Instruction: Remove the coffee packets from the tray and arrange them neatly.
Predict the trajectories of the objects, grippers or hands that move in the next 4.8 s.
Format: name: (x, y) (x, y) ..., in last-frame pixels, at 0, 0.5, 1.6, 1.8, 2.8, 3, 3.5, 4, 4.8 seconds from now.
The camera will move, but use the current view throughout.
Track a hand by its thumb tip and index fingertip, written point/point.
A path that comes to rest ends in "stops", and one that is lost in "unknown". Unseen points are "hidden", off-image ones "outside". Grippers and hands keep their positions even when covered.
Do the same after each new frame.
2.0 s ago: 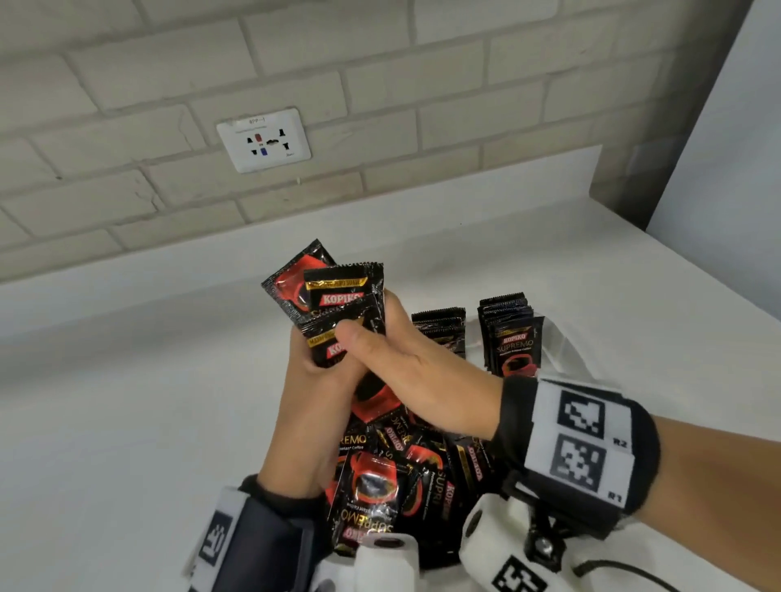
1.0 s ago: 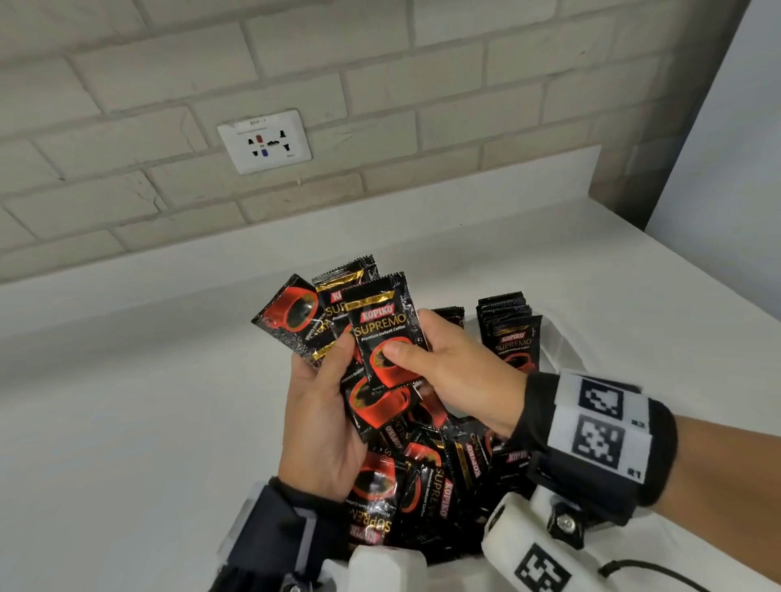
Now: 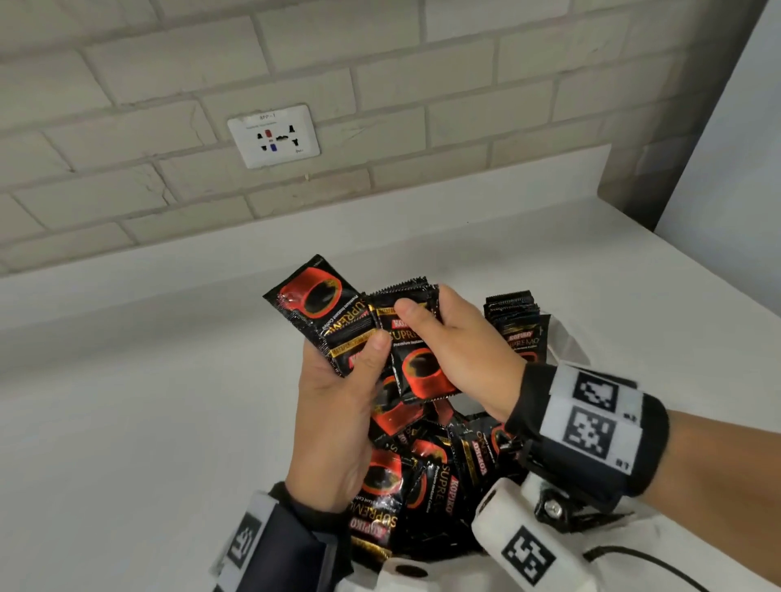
bunch of black Kopiko coffee packets: (342, 339) (308, 316) (229, 333) (233, 331) (233, 338) (230, 339) (308, 339) (349, 315) (377, 345)
small stack of black Kopiko coffee packets: (412, 342) (384, 331) (379, 361) (379, 362) (377, 358) (379, 366) (396, 347) stops
small stack of black Kopiko coffee packets: hidden hidden hidden hidden hidden hidden hidden (401, 346) (409, 300)
left hand: (390, 338)/(374, 302) (351, 323)/(338, 294) (270, 330)/(256, 295) (273, 329)/(261, 296) (274, 335)/(258, 302) (270, 336)/(255, 302) (348, 347)/(332, 313) (347, 298)/(372, 293) (417, 342)/(401, 310)
right hand: (388, 294)/(400, 309) (378, 304)/(354, 274) (384, 335)/(367, 328) (381, 340)/(355, 325) (384, 325)/(376, 330) (382, 333)/(372, 339) (355, 319)/(369, 301) (404, 374)/(397, 339) (421, 321)/(432, 314)

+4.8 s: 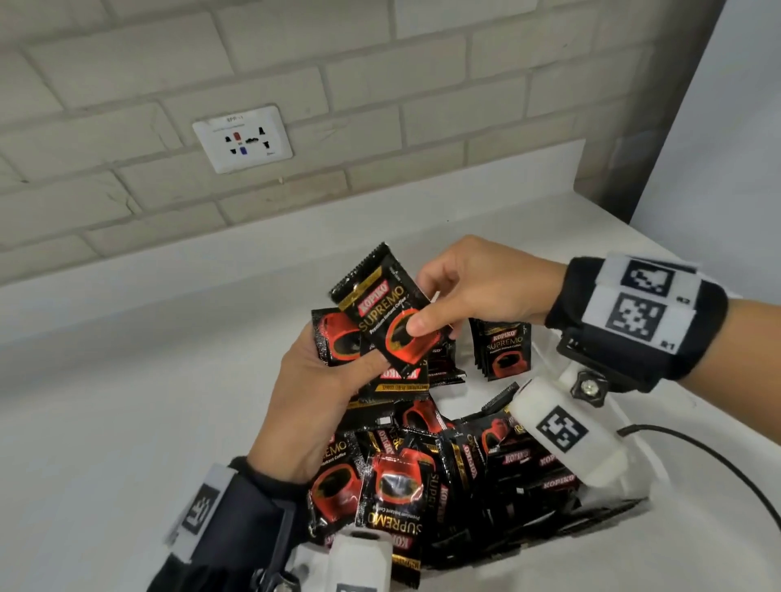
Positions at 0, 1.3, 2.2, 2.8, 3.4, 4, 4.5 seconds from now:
bunch of black Kopiko coffee packets: (356, 356) (345, 332) (406, 372) (476, 380) (444, 391) (433, 366) (427, 355)
small stack of black Kopiko coffee packets: (388, 308) (422, 269) (519, 337) (524, 326) (525, 345) (521, 345) (526, 349)
left hand: (398, 352)/(380, 318) (357, 291)/(352, 281) (438, 353)/(437, 334) (491, 375)/(504, 368) (466, 392)/(467, 385) (454, 358)/(450, 354) (444, 348)/(447, 341)
right hand: (401, 329)/(412, 321) (424, 278)/(427, 237) (514, 341)/(504, 314) (507, 351)/(479, 304) (512, 325)/(498, 317) (508, 320)/(495, 313) (500, 319)/(478, 288)

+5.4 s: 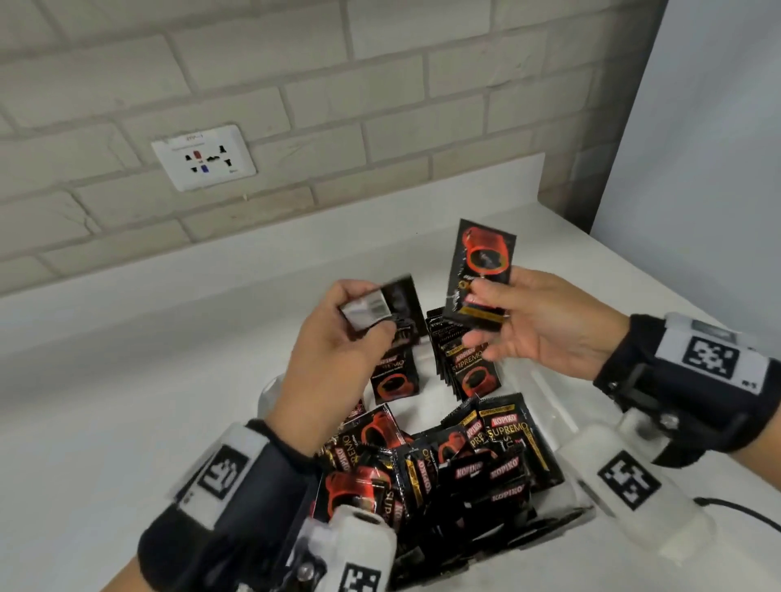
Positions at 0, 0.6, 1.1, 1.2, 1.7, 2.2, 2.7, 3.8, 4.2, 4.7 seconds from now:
bunch of black Kopiko coffee packets: (383, 314) (382, 354) (354, 279) (362, 279) (323, 308) (313, 367) (325, 391) (328, 400) stops
black Kopiko coffee packet: (481, 275) (457, 311) (354, 279) (362, 279) (323, 308) (313, 367) (325, 391) (328, 400) stops
left hand: (400, 321)/(397, 306) (378, 382)/(421, 340) (364, 289)/(339, 240) (371, 289)/(337, 232) (331, 311)/(320, 298) (301, 365)/(296, 372) (317, 395)/(306, 370) (361, 434)/(354, 440) (323, 390)/(326, 408) (310, 411)/(313, 406)
right hand: (471, 286)/(451, 282) (492, 338)/(466, 279) (353, 257)/(347, 176) (367, 272)/(340, 204) (318, 308)/(300, 281) (312, 349)/(300, 354) (315, 361)/(305, 368) (311, 366)/(294, 367) (302, 340)/(294, 320) (317, 357)/(307, 343)

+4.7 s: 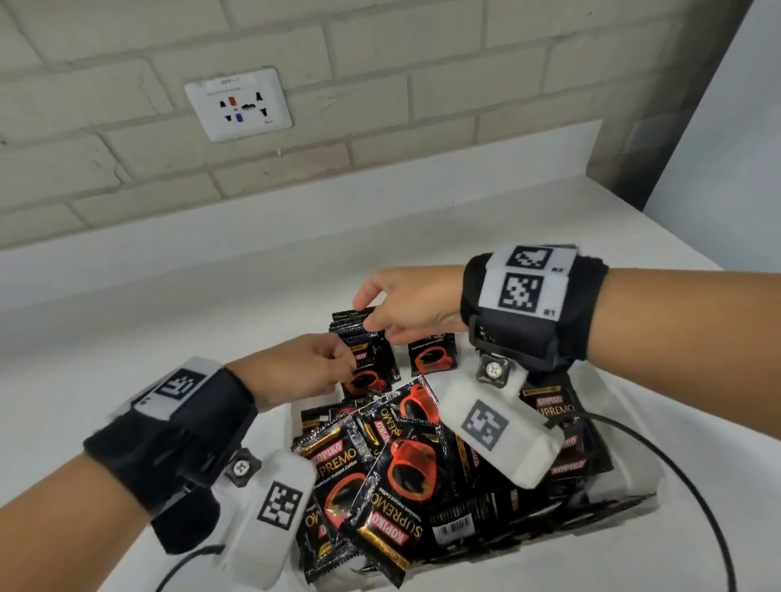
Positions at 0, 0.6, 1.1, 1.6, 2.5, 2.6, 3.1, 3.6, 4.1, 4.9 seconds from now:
thick bunch of black Kopiko coffee packets: (567, 446) (567, 446) (567, 446) (567, 446) (567, 446) (575, 450) (554, 453) (560, 448) (580, 361) (424, 353)
left hand: (349, 378)/(354, 373) (362, 432)/(366, 392) (369, 487)/(370, 439) (336, 507)/(337, 451) outside/(441, 465) outside/(425, 450) (439, 535)/(426, 422) (447, 534)/(447, 470) (455, 473)/(430, 332) (468, 372)/(411, 318)
right hand: (361, 322)/(349, 308) (587, 534)/(502, 423) (536, 394)/(492, 369) (545, 413)/(476, 398) (545, 434)/(512, 413) (585, 483)/(524, 434) (543, 464)/(517, 421) (556, 454)/(544, 418) (594, 387)/(575, 346) (586, 350)/(536, 269)

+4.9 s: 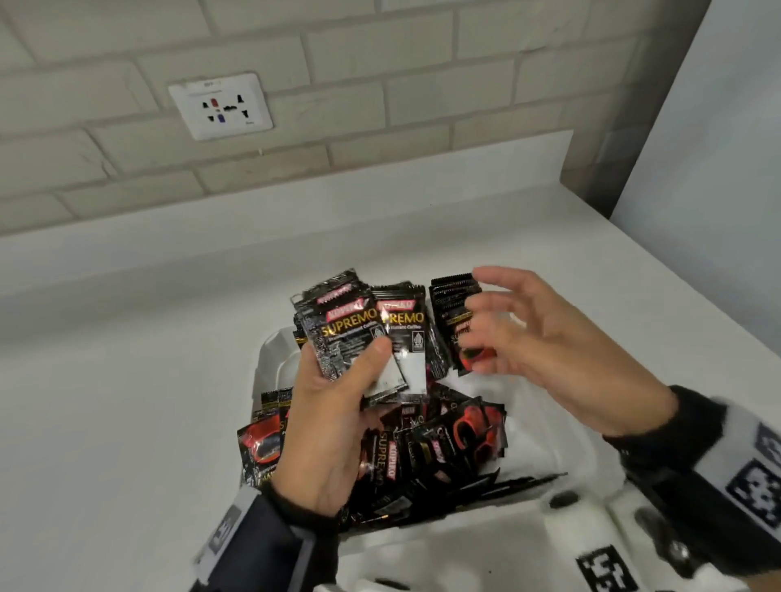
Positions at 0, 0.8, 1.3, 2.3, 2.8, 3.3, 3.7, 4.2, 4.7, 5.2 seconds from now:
thick bunch of black Kopiko coffee packets: (360, 336) (402, 365) (377, 359) (366, 340) (370, 341) (359, 334) (371, 337) (386, 337) (378, 336) (308, 310)
small stack of black Kopiko coffee packets: hidden hidden (470, 352) (412, 364) (442, 367) (455, 366) (439, 389) (448, 401) (478, 384) (477, 347)
left hand: (396, 352)/(361, 308) (426, 366)/(436, 341) (403, 365)/(418, 341) (372, 340)/(403, 312) (394, 352)/(397, 319) (385, 341)/(387, 312) (405, 356)/(397, 323) (431, 381)/(413, 332) (408, 372)/(394, 326) (363, 371)/(333, 311)
right hand: (482, 330)/(462, 262) (408, 414)/(420, 371) (450, 387)/(454, 349) (425, 419)/(403, 333) (423, 371)/(413, 310) (441, 388)/(469, 292) (418, 404)/(441, 317) (449, 368)/(444, 304) (479, 357)/(480, 328) (479, 326)/(468, 318)

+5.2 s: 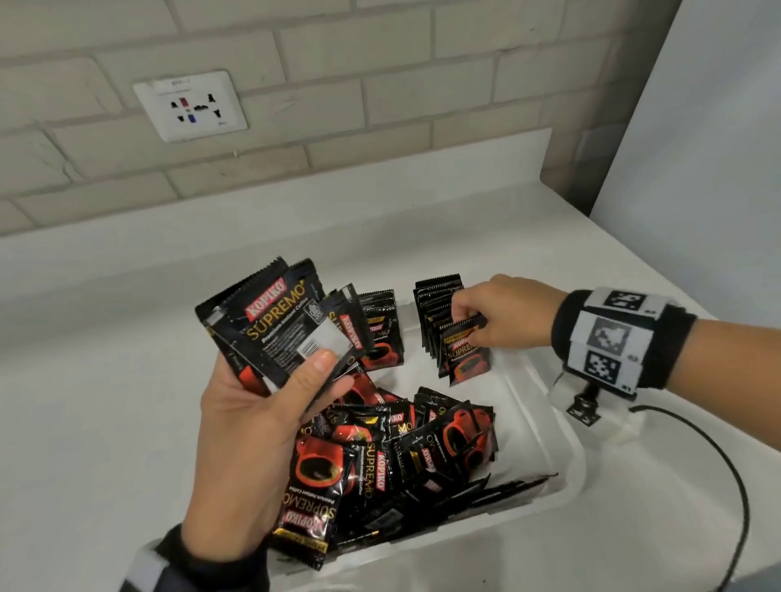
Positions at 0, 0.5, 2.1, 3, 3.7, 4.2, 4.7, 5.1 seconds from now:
thick bunch of black Kopiko coffee packets: (283, 327) (305, 326) (342, 343) (347, 360) (320, 338) (297, 329) (154, 309) (139, 318)
small stack of black Kopiko coffee packets: hidden hidden (459, 374) (427, 367) (375, 313) (391, 328) (393, 314) (380, 353)
left hand: (345, 390)/(313, 323) (371, 387)/(329, 323) (380, 341)/(374, 326) (382, 368)/(387, 353) (392, 341)/(369, 318) (364, 345)/(351, 318) (216, 309)/(195, 296) (202, 319)/(178, 301)
right hand: (465, 329)/(454, 320) (453, 339)/(454, 317) (456, 358)/(440, 345) (475, 286)/(464, 292) (377, 260)/(374, 309) (376, 313)/(354, 242) (381, 302)/(369, 282) (374, 325)/(369, 325)

